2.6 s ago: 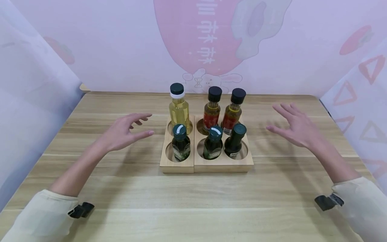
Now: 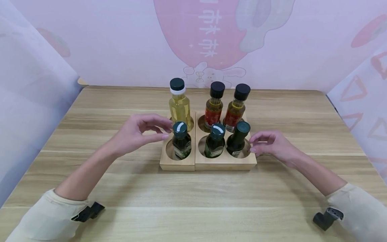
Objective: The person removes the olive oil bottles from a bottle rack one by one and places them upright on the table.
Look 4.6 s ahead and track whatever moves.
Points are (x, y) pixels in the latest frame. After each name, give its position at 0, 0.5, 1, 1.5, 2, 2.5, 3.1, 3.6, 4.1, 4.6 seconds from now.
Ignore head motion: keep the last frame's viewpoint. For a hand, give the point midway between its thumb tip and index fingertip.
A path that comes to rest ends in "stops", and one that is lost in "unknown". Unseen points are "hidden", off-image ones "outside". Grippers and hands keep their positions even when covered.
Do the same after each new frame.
small dark green olive oil bottle: (181, 141) (181, 141) (181, 141) (181, 141) (180, 141) (181, 141) (180, 140) (178, 134) (176, 131) (174, 128)
left hand: (163, 131) (169, 130) (174, 132) (177, 131) (176, 133) (176, 132) (175, 130) (172, 122) (169, 118) (167, 113)

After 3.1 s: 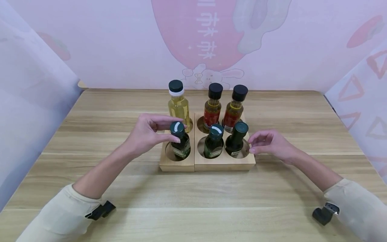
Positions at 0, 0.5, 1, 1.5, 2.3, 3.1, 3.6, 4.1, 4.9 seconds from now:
small dark green olive oil bottle: (180, 141) (177, 135) (176, 132) (173, 129) (163, 125) (145, 114) (137, 109) (130, 107) (121, 103)
left hand: (174, 131) (171, 123) (168, 119) (166, 115) (154, 108) (134, 97) (125, 92) (117, 89) (108, 86)

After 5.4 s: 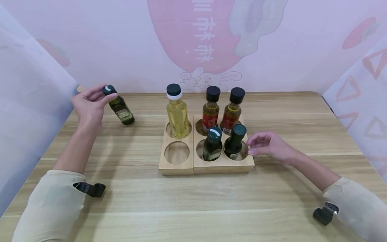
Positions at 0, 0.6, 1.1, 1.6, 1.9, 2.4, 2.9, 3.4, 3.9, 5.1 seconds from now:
left hand: (106, 89) (107, 89) (108, 89) (109, 91) (108, 91) (108, 90) (106, 85) (115, 86) (133, 93) (161, 97)

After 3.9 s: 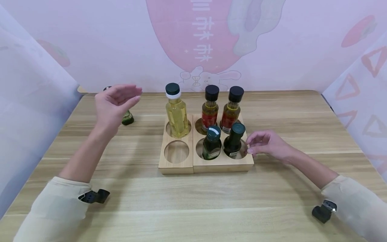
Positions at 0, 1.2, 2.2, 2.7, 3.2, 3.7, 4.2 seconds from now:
left hand: (133, 93) (160, 97) (168, 95) (169, 95) (168, 94) (168, 93) (167, 89)

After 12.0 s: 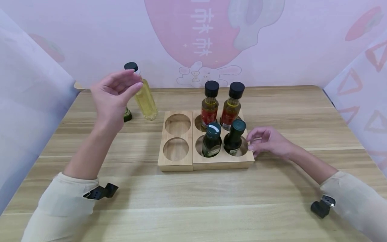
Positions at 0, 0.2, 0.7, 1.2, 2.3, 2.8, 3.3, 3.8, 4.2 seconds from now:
left hand: (133, 79) (143, 86) (163, 104) (173, 114) (203, 129) (208, 131) (208, 132) (207, 128) (204, 124)

